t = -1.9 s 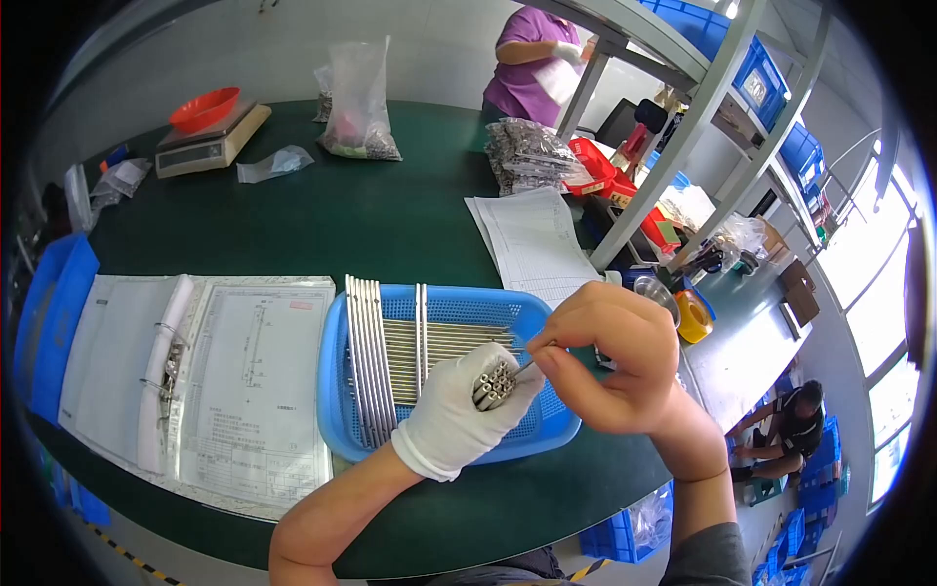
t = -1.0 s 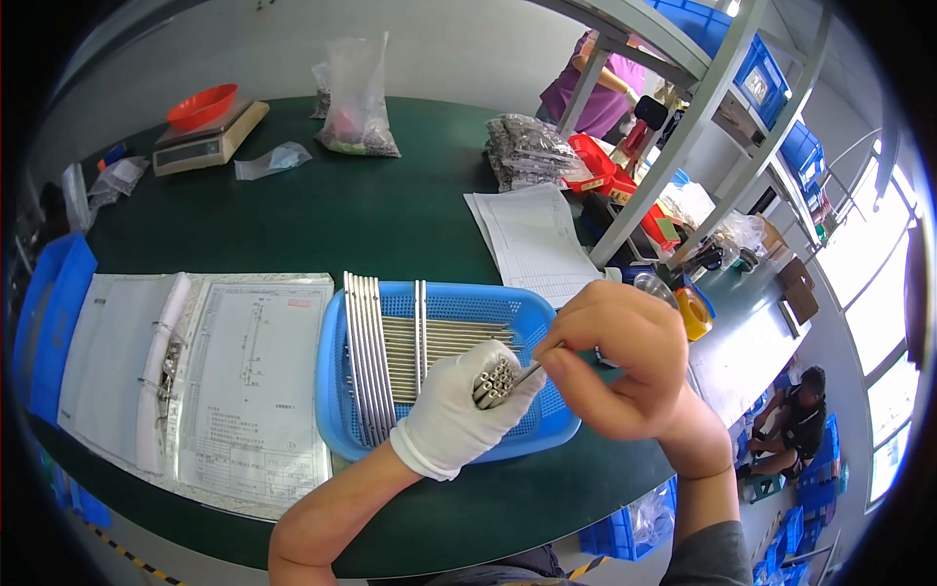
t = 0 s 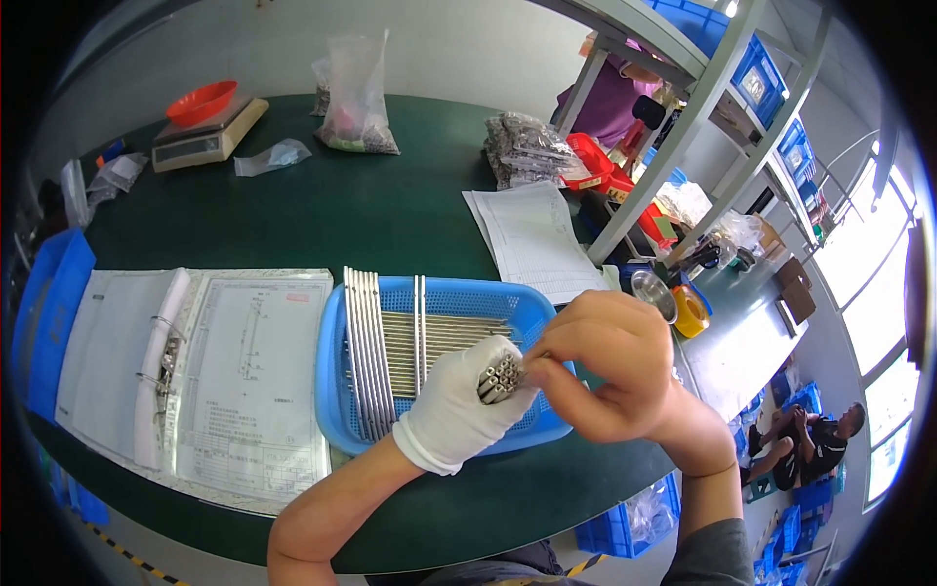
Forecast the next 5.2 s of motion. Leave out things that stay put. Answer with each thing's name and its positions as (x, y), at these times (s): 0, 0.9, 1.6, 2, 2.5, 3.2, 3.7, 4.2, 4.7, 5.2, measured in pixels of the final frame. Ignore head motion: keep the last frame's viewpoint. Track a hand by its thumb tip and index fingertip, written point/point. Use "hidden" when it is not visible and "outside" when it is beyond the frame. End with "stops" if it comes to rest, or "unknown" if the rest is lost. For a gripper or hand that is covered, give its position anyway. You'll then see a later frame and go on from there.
thin steel pin gauge: (530, 366) (526, 347) (535, 341) (517, 355) (512, 355) (530, 357) (522, 367) (521, 363) (517, 355) (508, 369)
right hand: (539, 367)/(546, 362) (538, 340)/(551, 339) (541, 339)/(551, 334) (537, 355)/(534, 354) (526, 363)/(513, 350) (534, 360)/(523, 351) (529, 370)/(529, 367) (534, 364)/(540, 354) (527, 356)/(535, 347) (521, 372)/(530, 368)

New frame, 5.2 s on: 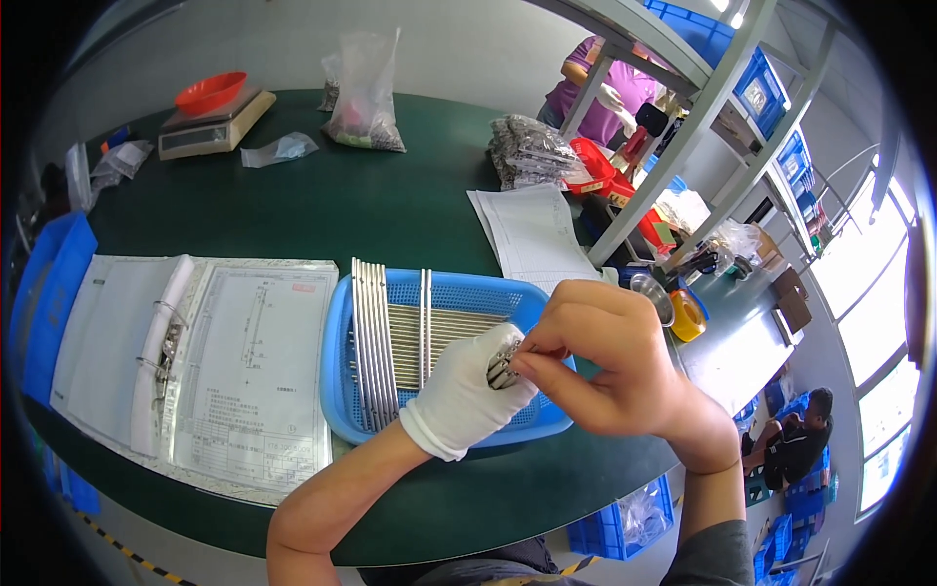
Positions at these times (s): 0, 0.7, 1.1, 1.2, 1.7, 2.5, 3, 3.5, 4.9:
bundle of steel tubes: (504, 368) (509, 367) (510, 365) (510, 368) (502, 370) (488, 369) (461, 377) (460, 372) (493, 369)
thin steel pin gauge: (517, 357) (521, 347) (524, 329) (518, 335) (505, 343) (628, 313) (596, 397) hidden hidden
thin steel pin gauge: hidden hidden hidden hidden hidden hidden (561, 392) (554, 384) (523, 343)
left hand: (540, 377)/(529, 363) (546, 372)/(534, 359) (544, 369)/(534, 353) (546, 371)/(537, 352) (538, 378)/(540, 338) (536, 361)/(519, 371) (486, 333)/(466, 359) (487, 345)/(468, 360) (541, 366)/(529, 349)
right hand: (529, 361)/(538, 357) (530, 349)/(543, 348) (535, 331)/(552, 325) (527, 337)/(541, 333) (517, 342)/(526, 338) (645, 298)/(643, 294) (599, 407)/(593, 398) (551, 410)/(560, 414) (545, 333)/(538, 325)

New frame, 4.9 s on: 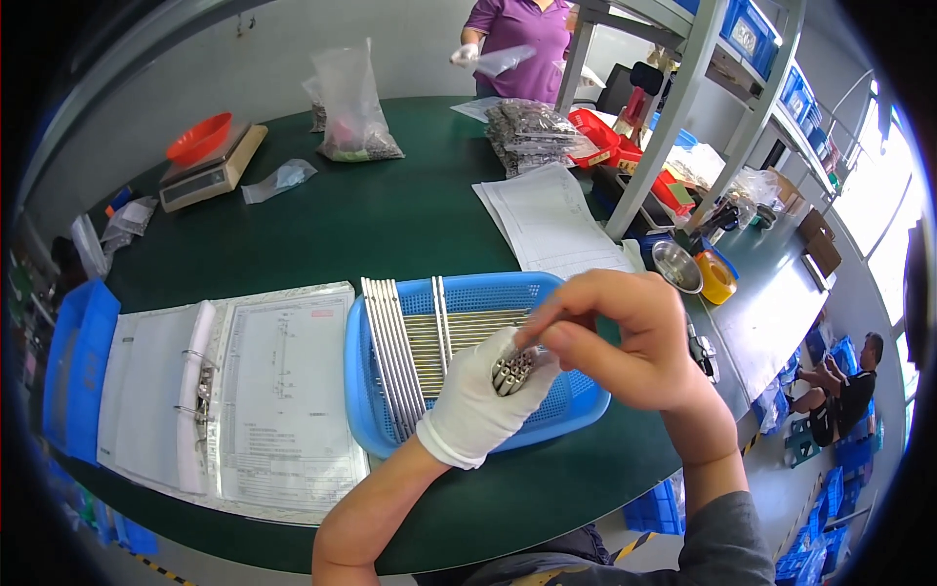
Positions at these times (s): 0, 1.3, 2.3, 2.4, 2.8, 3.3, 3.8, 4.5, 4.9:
thin steel pin gauge: (530, 349) (525, 352) (530, 355) (528, 357) (526, 358) (536, 351) (527, 367) (527, 349) (529, 343)
right hand: (552, 334)/(543, 328) (540, 342)/(551, 340) (537, 357)/(549, 354) (532, 360)/(547, 353) (532, 359)/(542, 359) (536, 350)/(555, 350) (540, 361)/(558, 359) (530, 352)/(550, 349) (540, 337)/(555, 340)

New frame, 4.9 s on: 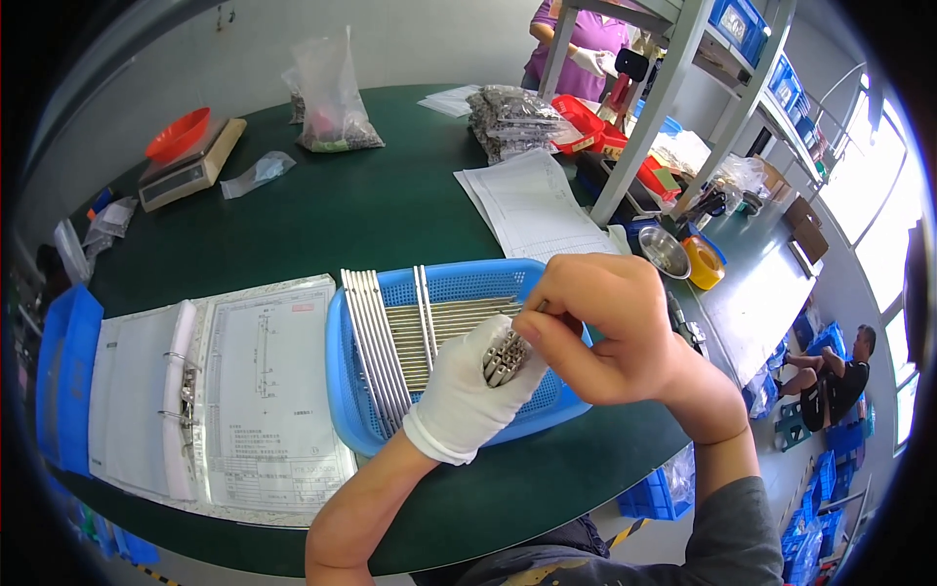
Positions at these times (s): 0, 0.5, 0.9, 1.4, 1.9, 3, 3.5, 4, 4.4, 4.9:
thin steel pin gauge: (515, 331) (504, 332) (505, 327) (522, 332) (545, 312) (538, 338) (539, 339) (529, 327) stops
left hand: (546, 361)/(535, 338) (545, 359)/(534, 324) (546, 366)/(537, 325) (550, 369)/(541, 334) (560, 361)/(535, 359) (561, 363)/(533, 363) (561, 366)/(541, 357) (559, 361)/(535, 353) stops
right hand: (527, 324)/(543, 327) (515, 324)/(530, 325) (511, 333)/(528, 331) (528, 330)/(539, 335) (546, 313)/(566, 311) (535, 334)/(553, 329) (545, 334)/(551, 340) (536, 318)/(540, 321) stops

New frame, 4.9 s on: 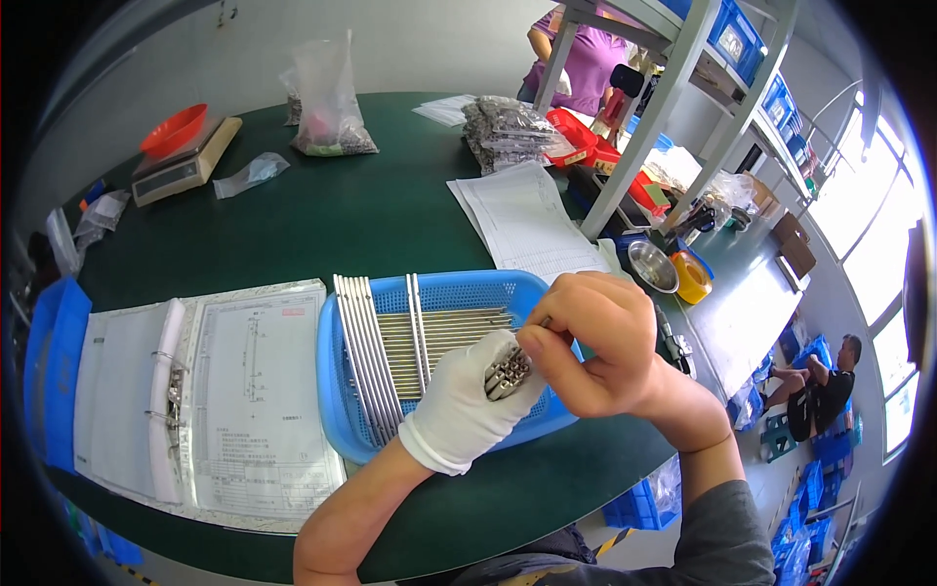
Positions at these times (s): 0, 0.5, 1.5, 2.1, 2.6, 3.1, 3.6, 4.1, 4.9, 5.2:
bundle of steel tubes: (507, 374) (506, 379) (506, 381) (502, 376) (488, 376) (460, 376) (376, 359) (514, 407) (445, 377) (494, 373)
thin steel pin gauge: (527, 338) (532, 339) (539, 351) (545, 348) (521, 355) (632, 377) (619, 377) stops
left hand: (549, 373)/(533, 360) (557, 375)/(523, 375) (552, 379)/(531, 371) (551, 372)/(528, 369) (536, 378)/(523, 362) (490, 347)/(472, 368) (331, 264)/(349, 335) (436, 323)/(460, 335) (496, 365)/(483, 356) (521, 324)/(507, 354)
right hand: (533, 334)/(540, 337) (546, 322)/(547, 326) (533, 343)/(552, 342) (542, 338)/(559, 339) (531, 348)/(542, 352) (636, 380)/(632, 372) (616, 402)/(620, 385) (533, 441)/(563, 364) (480, 401)/(496, 342) (614, 380)/(612, 378)

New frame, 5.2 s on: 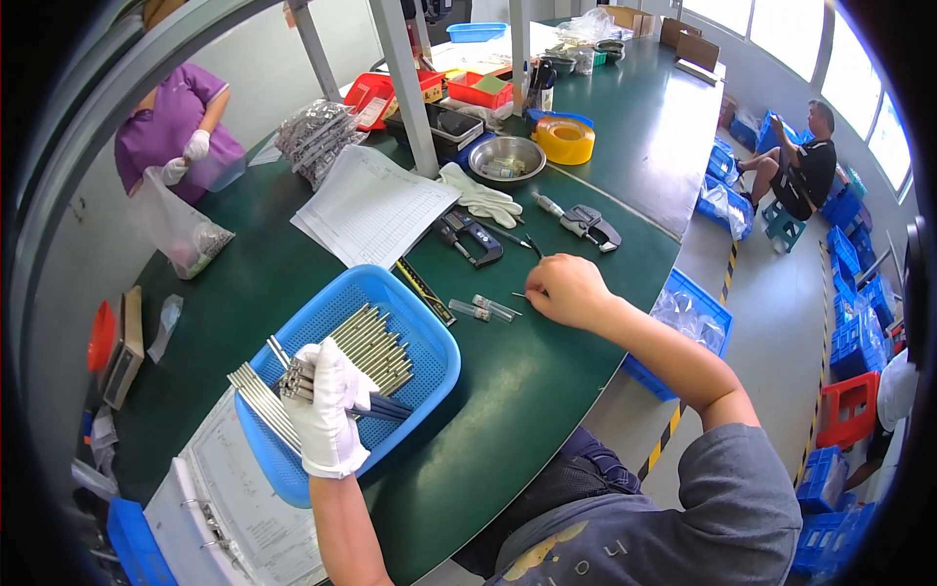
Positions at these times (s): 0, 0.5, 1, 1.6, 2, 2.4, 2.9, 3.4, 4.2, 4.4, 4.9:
bundle of steel tubes: (334, 391) (349, 382) (336, 392) (325, 394) (329, 391) (342, 389) (364, 384) (364, 378) stops
thin steel pin gauge: (507, 308) (507, 308) (501, 278) (371, 335) (370, 320) (345, 336) (288, 374) (275, 381) (281, 377) (286, 379) (278, 386)
left hand: (330, 340)/(340, 368) (362, 334)/(367, 365) (339, 342)/(352, 376) (348, 355)/(357, 361) (351, 354)/(362, 366) (365, 354)/(373, 365) (394, 360)/(399, 373) (392, 362)/(395, 354) (391, 357)/(397, 354) (393, 360)/(396, 354) (392, 356)/(396, 366)
right hand: (530, 295)/(531, 293) (529, 293)/(532, 290) (527, 294)/(531, 290) (400, 325)/(402, 318) (397, 313)/(397, 307) (376, 320)/(375, 311) (341, 332)/(328, 324) (318, 356)/(314, 344) (329, 353)/(319, 347) (333, 354)/(329, 345) (327, 351)/(320, 341)

